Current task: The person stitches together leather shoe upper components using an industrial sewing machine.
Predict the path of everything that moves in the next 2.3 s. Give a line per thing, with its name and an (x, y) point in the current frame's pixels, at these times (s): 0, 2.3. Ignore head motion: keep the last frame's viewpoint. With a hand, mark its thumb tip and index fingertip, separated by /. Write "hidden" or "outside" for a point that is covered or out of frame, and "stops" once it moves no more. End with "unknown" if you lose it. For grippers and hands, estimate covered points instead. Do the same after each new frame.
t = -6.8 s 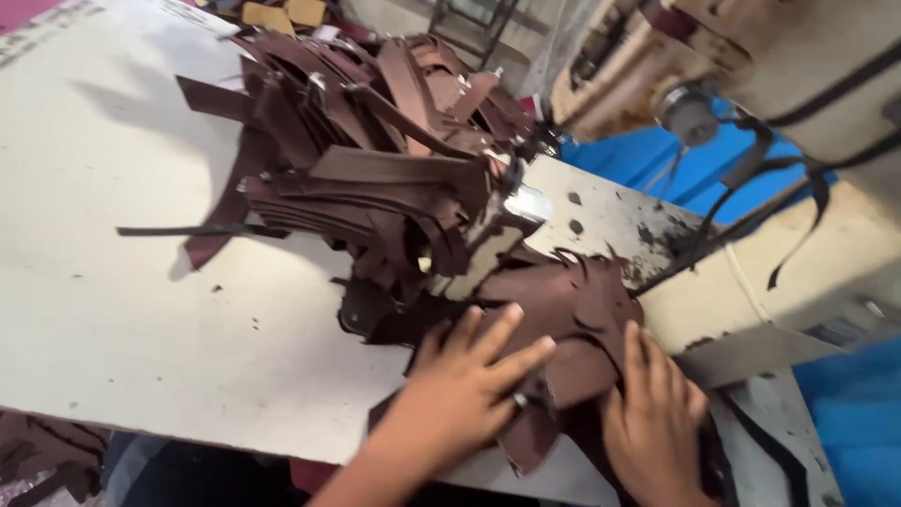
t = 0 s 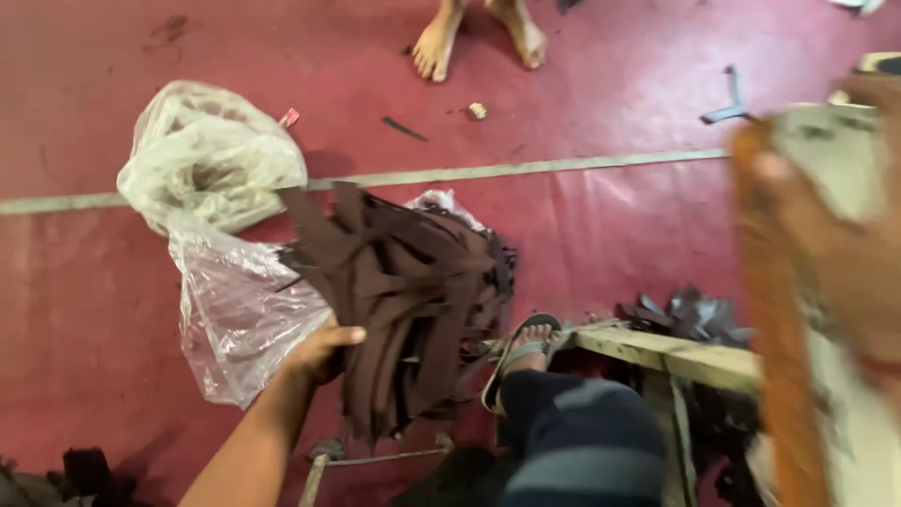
stack of brown leather straps with grey tabs: (394, 303) (562, 223)
left hand: (362, 355)/(384, 324) (481, 210)/(468, 175)
right hand: (764, 151)/(784, 133) outside

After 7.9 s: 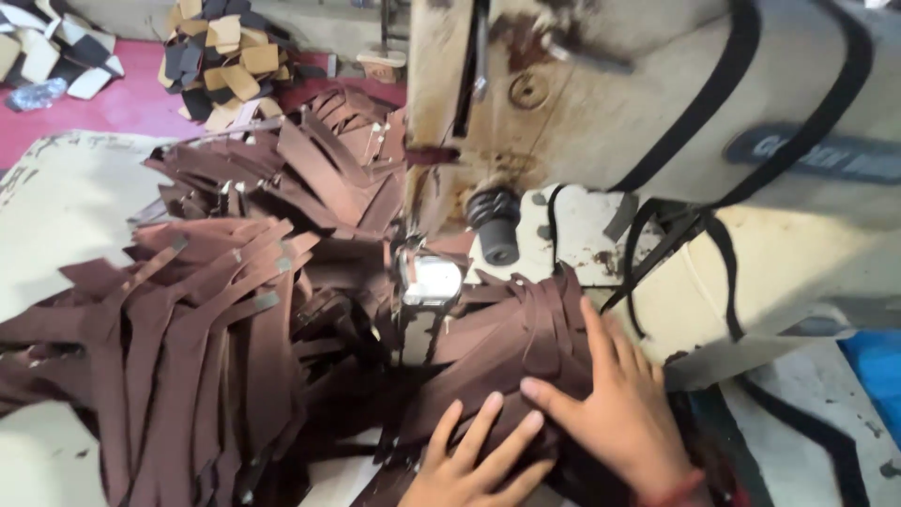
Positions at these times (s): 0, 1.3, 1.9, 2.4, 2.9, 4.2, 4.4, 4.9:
stack of brown Y-shaped leather straps: (518, 387) (508, 369) stops
brown Y-shaped leather strap: (543, 359) (543, 359) (543, 359) (551, 405) (375, 406) (369, 329) (367, 317) (379, 284)
left hand: (518, 479)/(546, 450) (273, 450)/(278, 391) (256, 345)/(237, 276) (256, 355)/(242, 302) (412, 339)/(427, 372) (388, 355)/(392, 328) (386, 336)/(391, 307) (384, 290)/(395, 259)
right hand: (539, 378)/(593, 297) (572, 415)/(594, 380) (584, 411)/(608, 377) (586, 423)/(598, 404) (467, 441)/(467, 420) (459, 420)/(474, 367) (456, 407)/(472, 351) (444, 365)/(460, 314)

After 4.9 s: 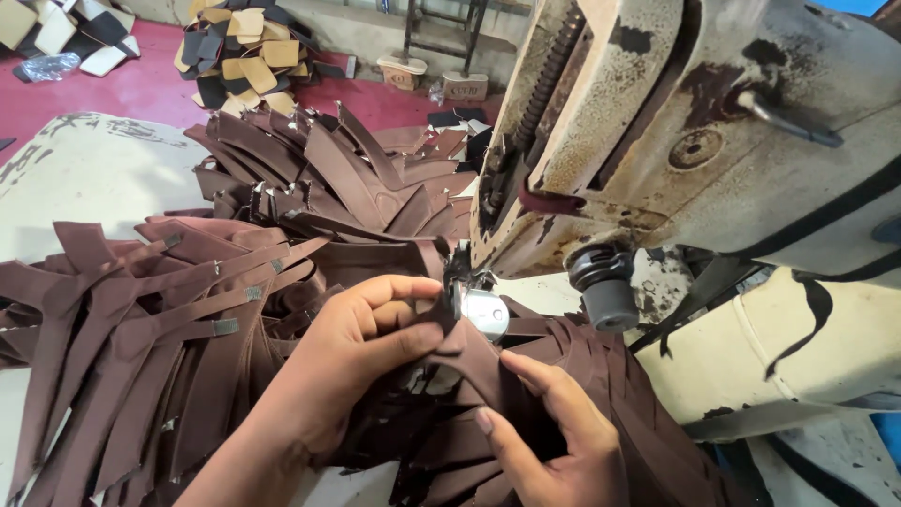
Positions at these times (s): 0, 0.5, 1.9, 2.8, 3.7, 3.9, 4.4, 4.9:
brown Y-shaped leather strap: (458, 345) (448, 322) (443, 325) (414, 319) (409, 319) (395, 298) (398, 304) (346, 250)
brown Y-shaped leather strap: (582, 424) (582, 424) (582, 424) (582, 424) (582, 424) (582, 424) (582, 424) (472, 474)
left hand: (432, 330)/(440, 293) (431, 304)/(453, 299) (399, 313)/(369, 302) (396, 348)/(378, 370) (434, 382)/(422, 389) (433, 398)/(425, 388) (423, 398)/(420, 355) (457, 402)/(464, 410)
right hand: (486, 415)/(507, 359) (492, 382)/(502, 329) (525, 412)/(497, 354) (526, 314)/(494, 293) (474, 405)/(456, 335) (476, 402)/(455, 335) (587, 466)/(610, 416) (534, 493)/(537, 471)

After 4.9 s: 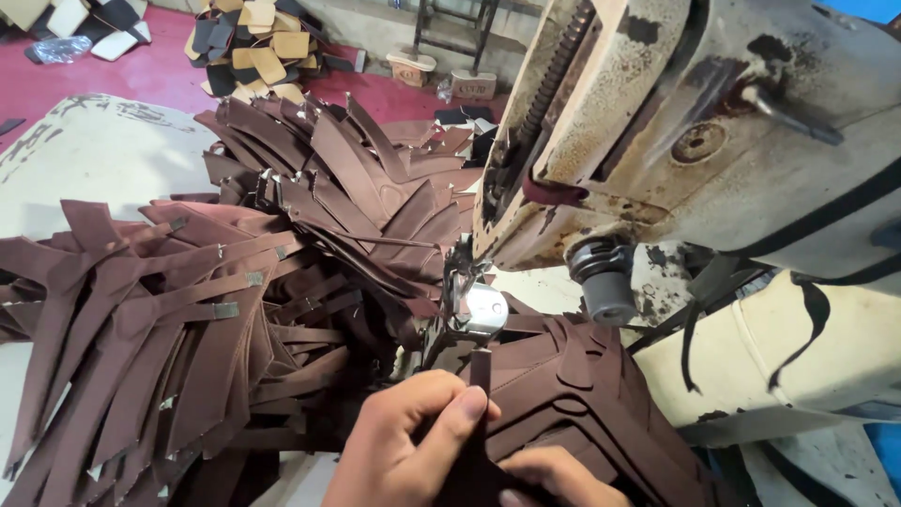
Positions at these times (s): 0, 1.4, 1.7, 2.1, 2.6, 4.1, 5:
brown Y-shaped leather strap: (476, 465) (459, 346) (446, 322) (438, 319) (451, 316) (415, 321) (417, 277)
left hand: (466, 392)/(472, 401) (433, 328)/(447, 282) (436, 303)/(455, 296) (437, 325)/(445, 296) (422, 330)/(400, 301) (416, 356)/(395, 367) (433, 393)/(430, 369)
right hand: (532, 491)/(536, 469) (475, 426)/(497, 359) (472, 395)/(492, 332) (465, 417)/(482, 358) (479, 436)/(476, 357) (518, 303)/(497, 288) (481, 396)/(466, 330)

